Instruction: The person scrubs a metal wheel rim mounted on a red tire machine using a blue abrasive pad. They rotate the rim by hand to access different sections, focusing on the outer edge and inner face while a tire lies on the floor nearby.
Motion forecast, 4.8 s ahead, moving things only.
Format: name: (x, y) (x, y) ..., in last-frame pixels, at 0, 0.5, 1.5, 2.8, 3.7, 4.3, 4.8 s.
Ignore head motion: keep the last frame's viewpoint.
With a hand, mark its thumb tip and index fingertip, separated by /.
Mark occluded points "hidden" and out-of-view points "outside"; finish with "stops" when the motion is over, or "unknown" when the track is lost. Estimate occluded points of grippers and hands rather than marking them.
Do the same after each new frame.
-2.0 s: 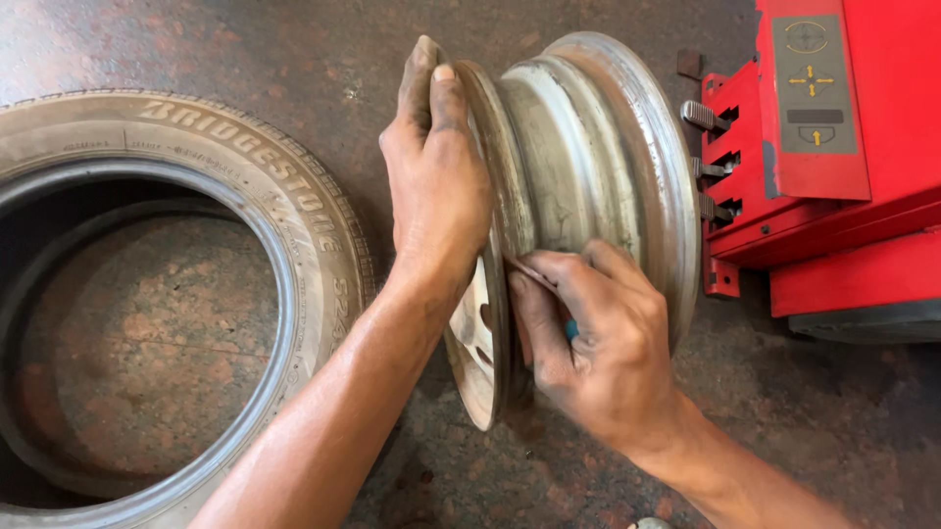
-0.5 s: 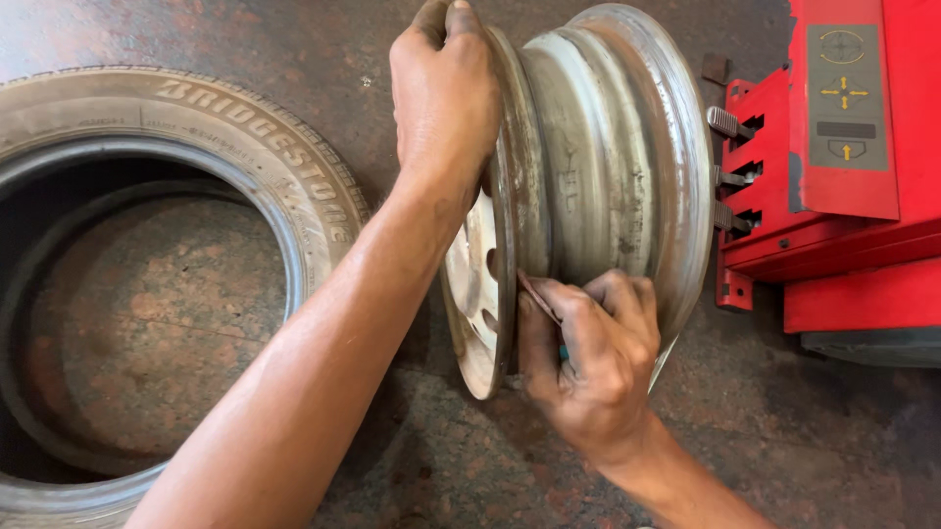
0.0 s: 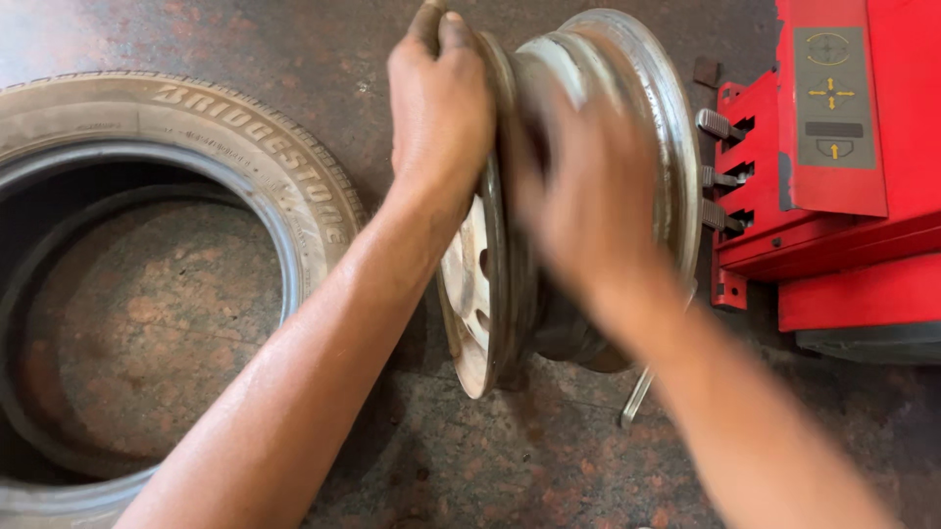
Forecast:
steel wheel rim: (566, 203) (553, 185) (544, 163) (540, 168) (549, 182) (552, 206) (550, 201)
small folded abrasive pad: hidden hidden (481, 53) (466, 204) (442, 34) (473, 100) (434, 18)
left hand: (453, 4)/outside (491, 266)/(481, 230) (510, 194)/(463, 143) (514, 250)/(505, 238) (512, 262)/(495, 244) (521, 312)/(501, 293) (507, 356)/(493, 345)
right hand: (518, 138)/(533, 89) (493, 17)/(503, 2) (509, 131)/(503, 92) (473, 208)/(458, 184) (473, 67)/(462, 60) (475, 104)/(464, 101) (438, 16)/(435, 43)

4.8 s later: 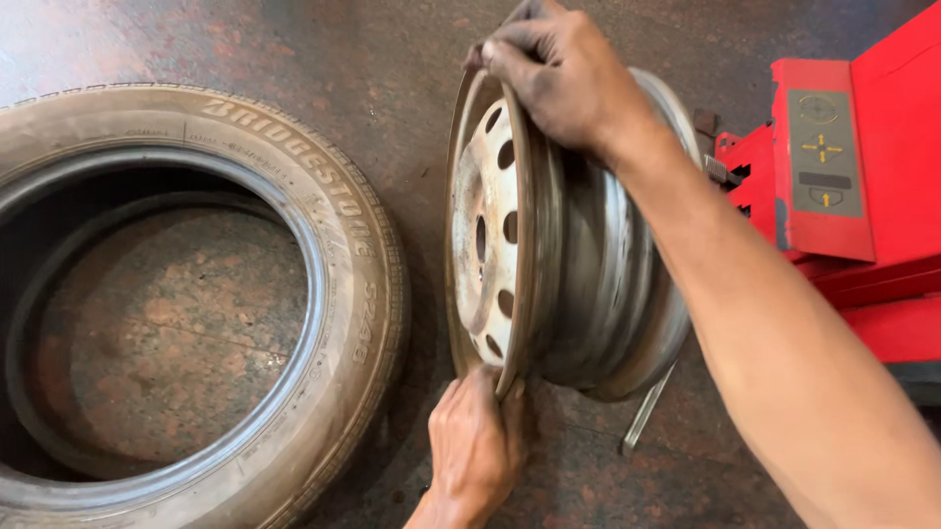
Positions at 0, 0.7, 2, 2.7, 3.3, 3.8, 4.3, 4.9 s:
steel wheel rim: (570, 228) (570, 206) (568, 170) (585, 221) (588, 205) (589, 207) (593, 220) (588, 231)
small folded abrasive pad: (476, 57) (507, 127) (493, 144) (515, 59) (514, 132) (519, 44) (502, 126) (554, 120)
left hand: (520, 375)/(506, 364) (524, 269)/(505, 264) (510, 214)/(489, 173) (541, 239)/(502, 218) (541, 213)/(518, 189) (533, 218)/(515, 209) (517, 262)/(498, 253) (510, 318)/(482, 277)
right hand: (481, 56)/(473, 79) (513, 126)/(495, 123) (515, 123)/(495, 114) (530, 78)/(518, 72) (538, 146)/(512, 119) (525, 65)/(523, 52) (531, 142)/(515, 122) (570, 158)/(545, 153)

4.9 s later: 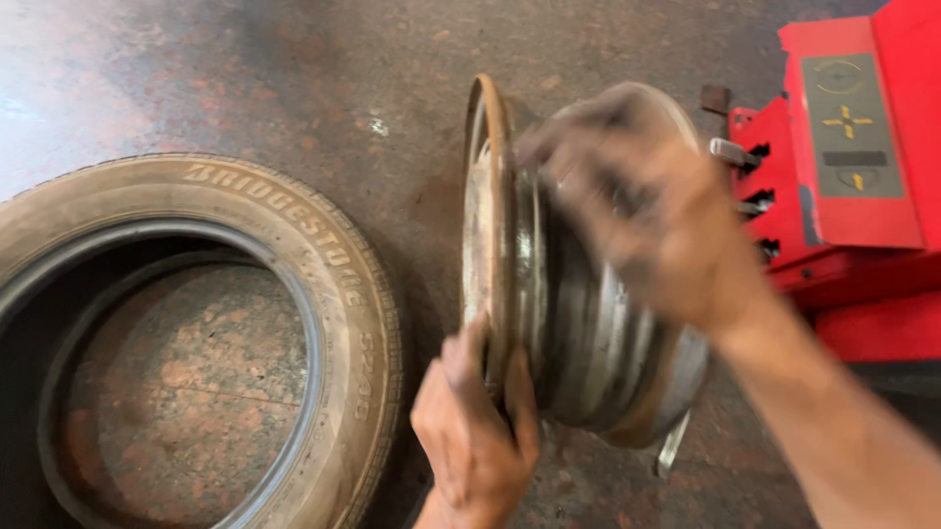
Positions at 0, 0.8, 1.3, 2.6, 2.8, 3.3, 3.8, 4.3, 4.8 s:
steel wheel rim: (581, 262) (654, 283) (659, 275) (649, 256) (653, 258) (651, 237) (653, 235) (648, 214) (649, 230)
small folded abrasive pad: (526, 150) (589, 137) (575, 177) (576, 195) (581, 204) (594, 110) (579, 203) (584, 58) (585, 80)
left hand: (512, 356)/(475, 319) (593, 275)/(561, 230) (596, 264)/(569, 224) (580, 310)/(549, 296) (598, 309)/(569, 285) (614, 262)/(583, 262) (604, 284)/(578, 288) (579, 311)/(553, 295) (601, 307)/(575, 320)
right hand: (548, 189)/(523, 184) (613, 172)/(596, 149) (597, 190)/(592, 171) (599, 219)/(584, 190) (595, 231)/(579, 205) (610, 160)/(598, 144) (603, 209)/(595, 184) (602, 64)/(590, 49) (608, 120)/(598, 102)

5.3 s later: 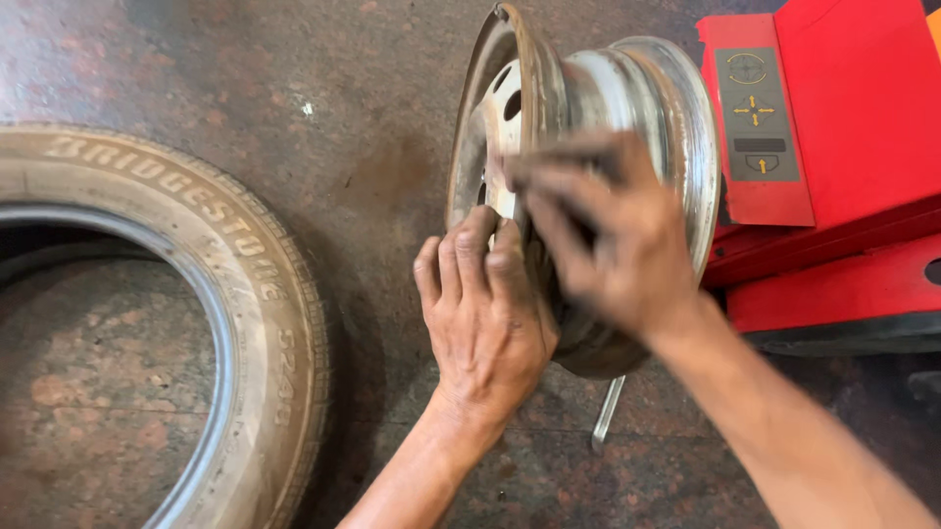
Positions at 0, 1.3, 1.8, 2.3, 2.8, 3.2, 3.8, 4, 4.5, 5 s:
steel wheel rim: (582, 194) (581, 190) (576, 201) (580, 205) (575, 200) (573, 193) (571, 178) (570, 168) (578, 200) (575, 202)
small folded abrasive pad: (503, 168) (506, 105) (510, 82) (513, 58) (517, 35) (513, 28) (527, 90) (521, 58) (510, 140) (522, 47)
left hand: (525, 250)/(506, 212) (506, 249)/(493, 227) (191, 361)/(147, 344) unknown
right hand: (535, 167)/(522, 149) (527, 109)/(511, 89) (537, 61)/(549, 75) (548, 59)/(558, 60) (542, 53)/(524, 35) (528, 50)/(526, 26) (528, 103)/(517, 83) (520, 114)/(515, 93) (528, 131)/(518, 116) (524, 87)/(521, 74)

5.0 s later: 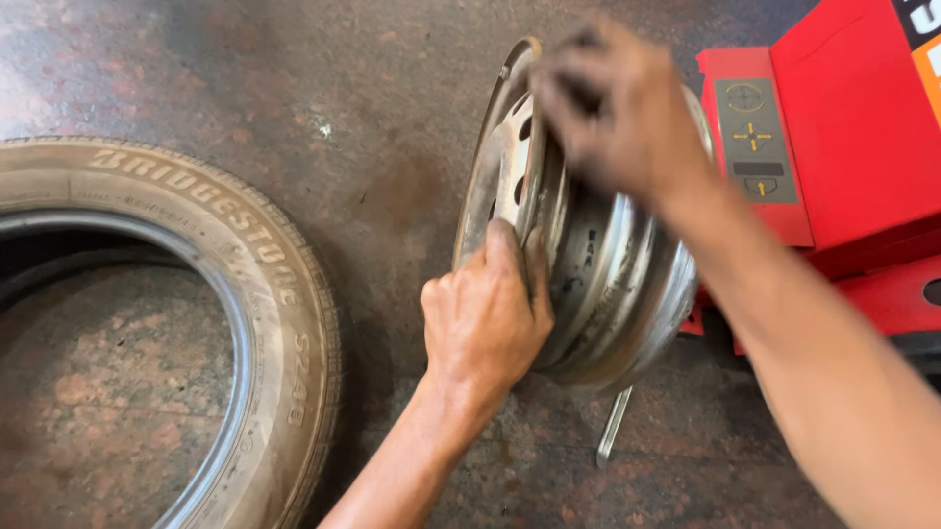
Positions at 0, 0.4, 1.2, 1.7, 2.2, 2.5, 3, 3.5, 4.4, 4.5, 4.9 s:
steel wheel rim: (581, 217) (583, 217) (589, 195) (582, 210) (576, 213) (581, 233) (588, 224) (593, 211) (590, 194) stops
small folded abrasive pad: (532, 73) (524, 70) (513, 159) (524, 41) (522, 25) (523, 167) (541, 61) (516, 154) (517, 156) (523, 137) (525, 38)
left hand: (539, 240)/(507, 249) (537, 240)/(507, 227) (543, 209)/(506, 174) (534, 244)/(510, 234) (515, 302)/(495, 239) (536, 287)/(499, 210) (536, 243)/(515, 206) (536, 222)/(513, 202) (538, 219)/(513, 203) (534, 220)/(510, 204) (528, 217)/(506, 207)
right hand: (534, 110)/(531, 99) (532, 104)/(531, 96) (543, 151)/(536, 135) (538, 77)/(534, 70) (533, 21)/(523, 32) (554, 166)/(546, 154) (548, 104)/(542, 92) (541, 151)/(534, 136) (538, 145)/(530, 133) (533, 146)/(530, 131) (535, 70)/(539, 57)

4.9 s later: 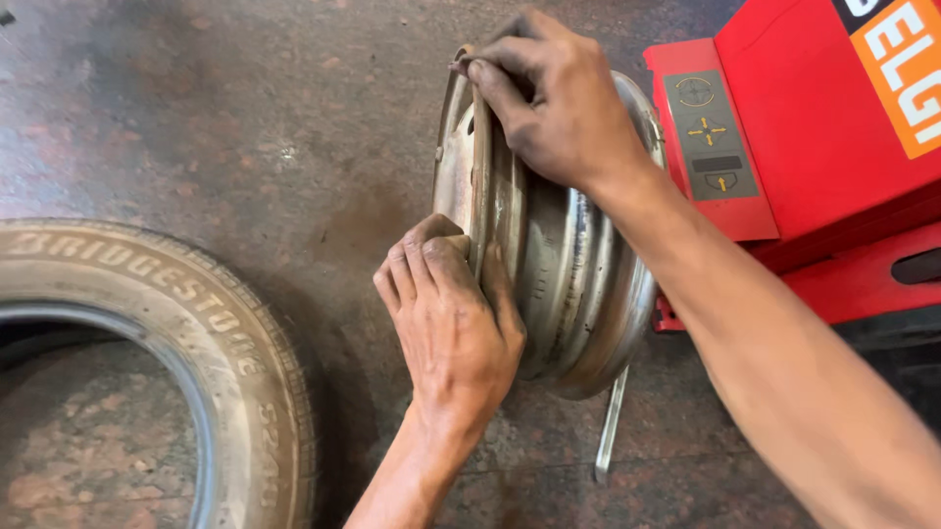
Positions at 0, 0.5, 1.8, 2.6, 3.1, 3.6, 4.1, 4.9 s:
steel wheel rim: (548, 223) (539, 213) (552, 243) (544, 222) (543, 208) (542, 261) (546, 263) (542, 238)
small folded abrasive pad: (460, 66) (462, 42) (473, 210) (474, 77) (463, 210) (461, 101) (463, 233) (469, 84)
left hand: (489, 249)/(465, 241) (478, 311)/(446, 248) (498, 276)/(467, 251) (497, 291)/(479, 284) (488, 317)/(470, 313) (501, 294)/(478, 309) (493, 291)/(472, 277) (491, 293)/(473, 284)
right hand: (475, 98)/(478, 83) (471, 55)/(468, 51) (489, 189)/(481, 175) (492, 142)/(491, 124) (481, 198)/(474, 186) (486, 150)/(482, 138) (489, 198)/(481, 179) (489, 114)/(484, 93)

